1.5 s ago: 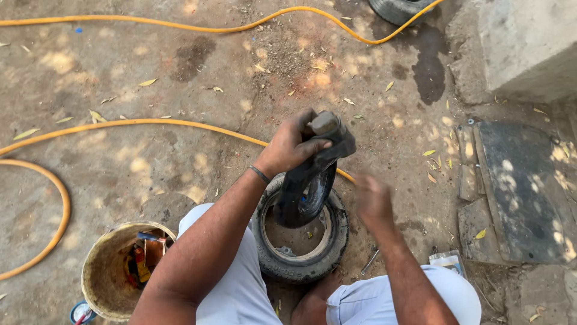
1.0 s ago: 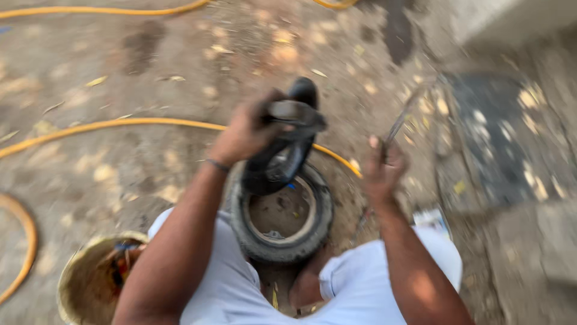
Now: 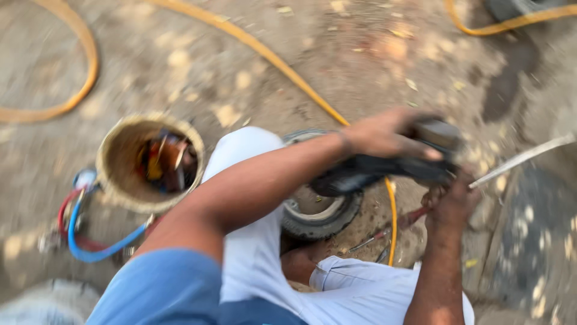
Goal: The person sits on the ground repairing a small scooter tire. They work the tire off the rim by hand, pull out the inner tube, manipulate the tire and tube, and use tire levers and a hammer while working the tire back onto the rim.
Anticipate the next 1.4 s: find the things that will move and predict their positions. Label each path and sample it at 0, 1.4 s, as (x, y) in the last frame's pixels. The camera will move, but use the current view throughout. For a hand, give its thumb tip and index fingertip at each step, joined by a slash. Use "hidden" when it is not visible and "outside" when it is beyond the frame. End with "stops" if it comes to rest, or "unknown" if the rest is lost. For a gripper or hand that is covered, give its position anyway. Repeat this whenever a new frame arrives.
black inner tube: (379, 169) (374, 154)
metal tire lever: (509, 165) (445, 162)
wooden block: (437, 134) (160, 164)
left hand: (433, 160)/(442, 115) (389, 209)/(398, 186)
right hand: (468, 165)/(446, 167) (452, 173)/(421, 168)

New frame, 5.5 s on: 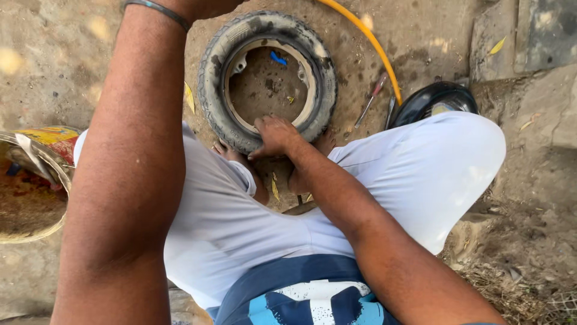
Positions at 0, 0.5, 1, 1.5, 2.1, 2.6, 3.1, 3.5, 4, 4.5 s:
scooter tire on metal rim: (268, 83) (262, 80) (274, 35) (278, 76) (294, 139) (309, 174) (298, 138) (300, 102) (269, 57) (256, 33)
right hand: (251, 159)/(260, 124) (244, 158)/(248, 127) outside (342, 61)/(300, 43) (338, 131)/(289, 132) (356, 148)/(315, 145) (364, 99)/(318, 92) (366, 67)/(322, 47) (306, 27)/(255, 18) (268, 27)/(231, 40)

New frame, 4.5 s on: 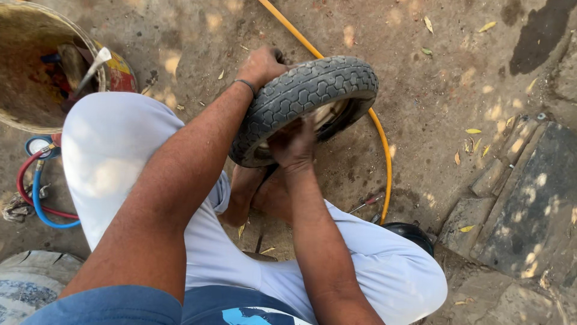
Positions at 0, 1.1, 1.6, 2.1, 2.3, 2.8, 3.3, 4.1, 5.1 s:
scooter tire on metal rim: (305, 108) (300, 112) (301, 142) (306, 115) (305, 108) (306, 107) (306, 106) (306, 111) (329, 110)
left hand: (304, 68)/(285, 66) (305, 70)/(291, 67) (330, 112)/(330, 102) (303, 76)/(288, 46) (299, 71)/(277, 41) (304, 66)/(276, 50) (305, 64)/(276, 42) (314, 64)/(281, 69) (331, 81)/(319, 79)
right hand: (317, 111)/(284, 100) (345, 115)/(309, 90) (331, 139)/(306, 113) (321, 104)/(287, 79) (263, 106)/(256, 80) (302, 85)/(270, 66) (332, 82)/(291, 60) (308, 98)/(271, 73) (314, 109)/(295, 79)

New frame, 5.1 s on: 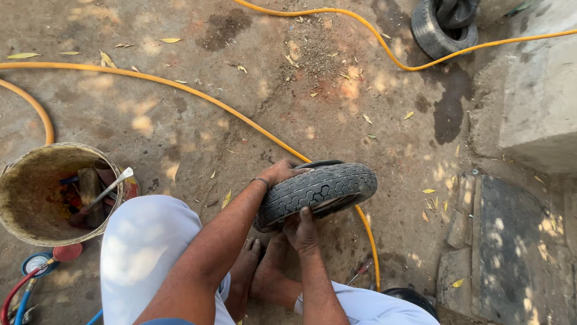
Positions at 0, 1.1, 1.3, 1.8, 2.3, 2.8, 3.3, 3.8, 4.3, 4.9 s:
scooter tire on metal rim: (316, 194) (300, 186) (299, 188) (296, 190) (303, 195) (320, 214) (323, 206) (319, 200) (316, 202) (315, 195)
left hand: (312, 172)/(302, 171) (295, 154)/(275, 157) (296, 156)/(278, 158) (292, 157)/(272, 160) (304, 165)/(288, 164) (334, 179)/(323, 178) (332, 174)/(315, 174) (326, 169)/(311, 171) (322, 168)/(307, 172) (322, 162)/(307, 167)
right hand: (307, 195)/(288, 174) (278, 190)/(260, 172) (308, 185)/(278, 165) (250, 216)/(248, 201) (260, 229)/(266, 212) (370, 221)/(344, 194) (362, 219)/(334, 191) (338, 213)/(318, 191) (324, 220)/(310, 195) (344, 204)/(307, 190)

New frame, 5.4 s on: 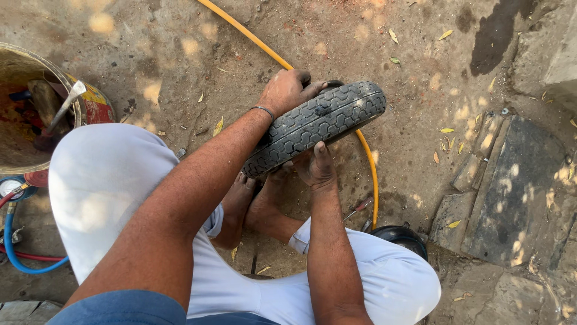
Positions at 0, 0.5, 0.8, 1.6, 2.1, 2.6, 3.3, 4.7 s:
scooter tire on metal rim: (315, 126) (315, 123) (315, 125) (308, 125) (309, 130) (305, 134) (336, 144) (318, 161)
left hand: (325, 85)/(307, 91) (325, 83)/(304, 85) (323, 94)/(303, 86) (316, 85)/(298, 81) (314, 90)/(295, 90) (309, 97)/(300, 95) (351, 110)/(334, 106) (335, 134)/(326, 131)
right hand: (323, 146)/(298, 120) (307, 137)/(299, 128) (300, 144)/(299, 131) (293, 136)/(291, 124) (290, 153)/(287, 144) (307, 131)/(296, 119) (391, 161)/(377, 160) (369, 176)/(345, 147)

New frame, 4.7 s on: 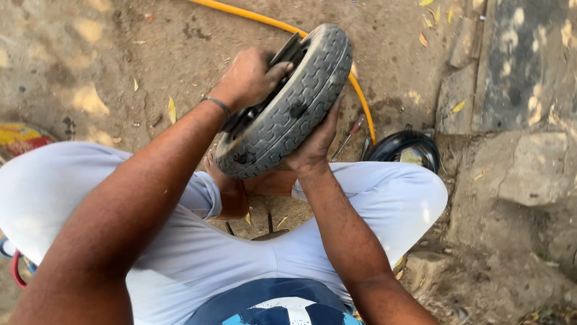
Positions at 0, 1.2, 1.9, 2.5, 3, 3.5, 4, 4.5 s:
scooter tire on metal rim: (285, 101) (267, 71) (263, 70) (264, 75) (270, 101) (259, 83) (250, 63) (252, 65)
left hand: (290, 64)/(283, 64) (261, 29)/(239, 24) (246, 24)/(238, 22) (260, 29)/(245, 28) (291, 50)/(282, 42) (258, 34)/(244, 37) (237, 8)/(224, 18) (241, 9)/(227, 18)
right hand: (342, 96)/(307, 74) (328, 67)/(274, 46) (288, 78)/(248, 61) (318, 65)/(265, 44) (297, 87)/(262, 62) (290, 77)/(254, 64) (292, 45)/(250, 26) (293, 43)/(254, 22)

